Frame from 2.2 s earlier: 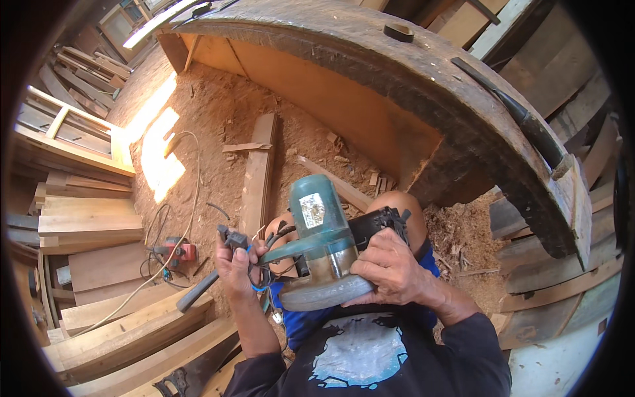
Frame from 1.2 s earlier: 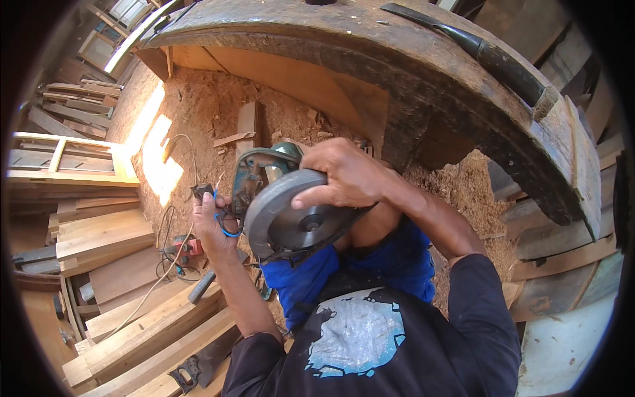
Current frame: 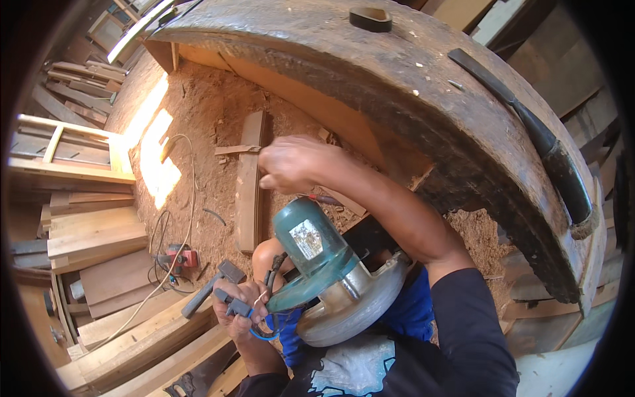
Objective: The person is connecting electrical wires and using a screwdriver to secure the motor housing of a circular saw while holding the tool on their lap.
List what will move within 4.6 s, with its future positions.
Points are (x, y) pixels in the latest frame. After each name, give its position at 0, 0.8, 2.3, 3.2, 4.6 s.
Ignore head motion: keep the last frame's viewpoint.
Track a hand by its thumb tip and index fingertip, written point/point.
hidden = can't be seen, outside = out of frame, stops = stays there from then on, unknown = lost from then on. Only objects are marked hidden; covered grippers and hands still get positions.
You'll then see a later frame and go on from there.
black trigger switch with wires: (234, 303) (248, 301) (267, 288) (268, 256) (276, 278)
pointed wooden slat: (345, 201) (345, 201) (314, 139) hidden hidden
left hand: (240, 320)/(234, 296) (243, 313)/(252, 296) (276, 308)/(268, 288) (277, 275)/(273, 258) (284, 292)/(271, 273)
right hand: (267, 186)/(280, 178) (338, 213)/(334, 212) (304, 147)/(317, 135) unknown

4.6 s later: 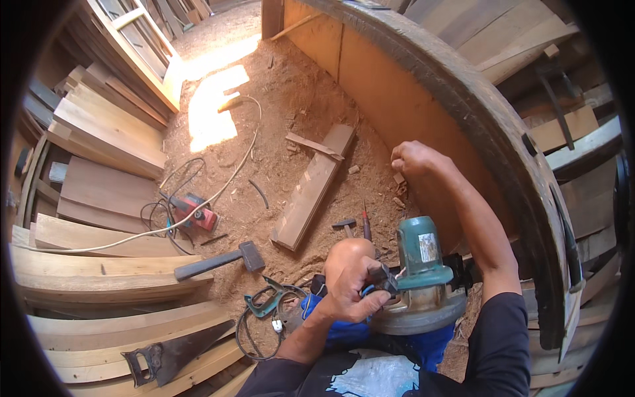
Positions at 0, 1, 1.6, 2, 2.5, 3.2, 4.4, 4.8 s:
black trigger switch with wires: (385, 280) (372, 288) (372, 279) (369, 277) (363, 270) (370, 274) (372, 259) (369, 256)
screwdriver with red collar: (365, 220) (364, 213) (349, 129) (361, 218) stops
thin wooden strip: (315, 146) (315, 146) (315, 146) (315, 146) (315, 146) (342, 146) hidden hidden
left hand: (387, 294)/(380, 274) (374, 302)/(378, 280) (378, 297)/(377, 274) (374, 292)/(373, 272) (365, 282)/(366, 261) (375, 292)/(375, 270) (380, 272)/(373, 260) (379, 272)/(372, 258)
right hand: (395, 166)/(393, 162) (371, 226)/(371, 220) (359, 139)/(356, 137) (360, 190)/(348, 182) (349, 178)/(335, 165) (356, 156)/(361, 154) (581, 85)/(553, 63) (492, 189)/(480, 179)

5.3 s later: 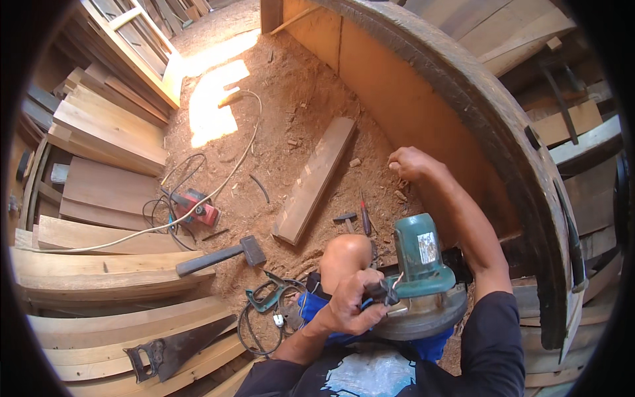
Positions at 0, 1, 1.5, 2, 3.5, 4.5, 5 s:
black trigger switch with wires: (384, 290) (373, 289) (373, 235) (377, 240) (389, 248) (388, 248) (391, 244)
screwdriver with red collar: (364, 212) (395, 181) (426, 148) (460, 290) (423, 302) (431, 302) (437, 301)
left hand: (386, 307)/(381, 282) (377, 303)/(378, 281) (378, 255)/(382, 236) (383, 260)/(385, 227) (382, 262)/(388, 244) (388, 264)/(388, 254) (390, 263)/(388, 252)
right hand: (391, 168)/(390, 167) (378, 189)/(385, 188) (457, 160)/(446, 158) (478, 313)/(484, 285) (438, 332)/(445, 308) (448, 327)/(451, 302) (455, 323)/(459, 298)

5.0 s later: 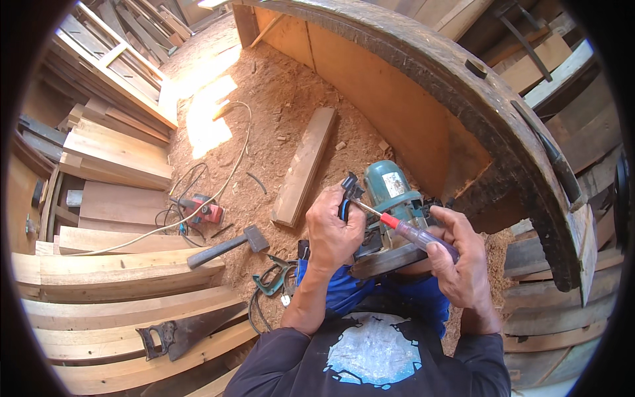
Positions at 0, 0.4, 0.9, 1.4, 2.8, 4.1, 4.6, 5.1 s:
black trigger switch with wires: (351, 186) (353, 186) (359, 187) (350, 190) (359, 189) (352, 198) (344, 207) (345, 202)
screwdriver with red collar: (401, 227) (403, 225) (408, 224) (402, 228) (409, 224) (406, 236) (401, 241) (412, 233)
left hand: (353, 203)/(351, 194) (355, 204)/(352, 196) (355, 207)/(354, 198) (352, 208)/(353, 203) (355, 207)/(357, 196) (343, 214)/(358, 192) (341, 220)/(353, 193) (343, 211)/(345, 191)
right hand: (427, 249)/(427, 224) (426, 254)/(430, 218) (435, 253)/(443, 230) (430, 254)/(435, 228) (439, 251)/(444, 222) (424, 250)/(441, 248) (421, 254)/(438, 252) (433, 250)/(445, 243)

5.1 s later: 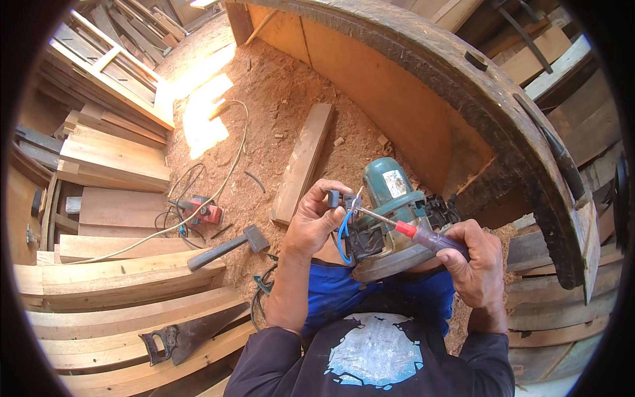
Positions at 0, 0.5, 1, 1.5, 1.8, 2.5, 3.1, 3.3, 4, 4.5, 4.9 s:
black trigger switch with wires: (343, 201) (347, 200) (355, 196) (359, 197) (360, 195) (359, 193) (359, 195) (359, 196) (356, 193) stops
left hand: (341, 211)/(344, 191) (348, 210)/(348, 187) (350, 205)/(357, 181) (354, 207)/(361, 187) (355, 206)/(362, 189) (352, 203)/(361, 184) (356, 204)/(362, 186) (357, 205)/(363, 188) (353, 201)/(360, 186) stops
right hand: (435, 252)/(447, 243) (438, 256)/(443, 225) (443, 256)/(449, 228) (437, 257)/(443, 229) (445, 259)/(444, 232) (450, 253)/(448, 229) (445, 258)/(447, 233) (443, 253)/(447, 229) (441, 249)/(449, 231) (443, 248)/(452, 228) (448, 243)/(455, 226)

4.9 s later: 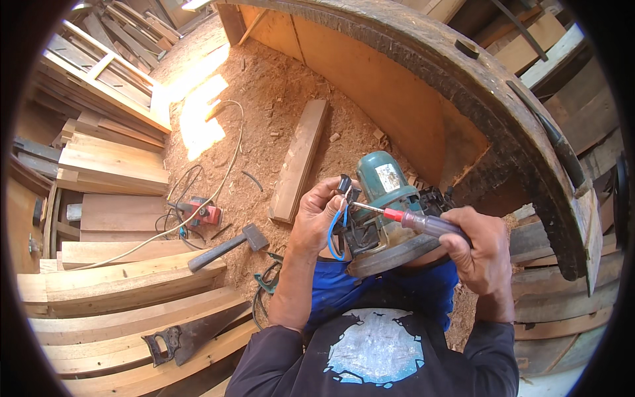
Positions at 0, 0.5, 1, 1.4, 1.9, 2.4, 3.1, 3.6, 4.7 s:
screwdriver with red collar: (404, 217) (405, 214) (403, 211) (401, 211) (397, 213) (398, 210) (398, 205) (488, 174) (345, 218)
right hand: (442, 236)/(450, 218) (448, 220)/(452, 203) (442, 219)/(453, 204) (437, 236)/(448, 194) (431, 243)/(436, 214) (434, 239)/(426, 212) (438, 224)/(428, 206) (460, 206)/(461, 188) (366, 217)/(367, 207)

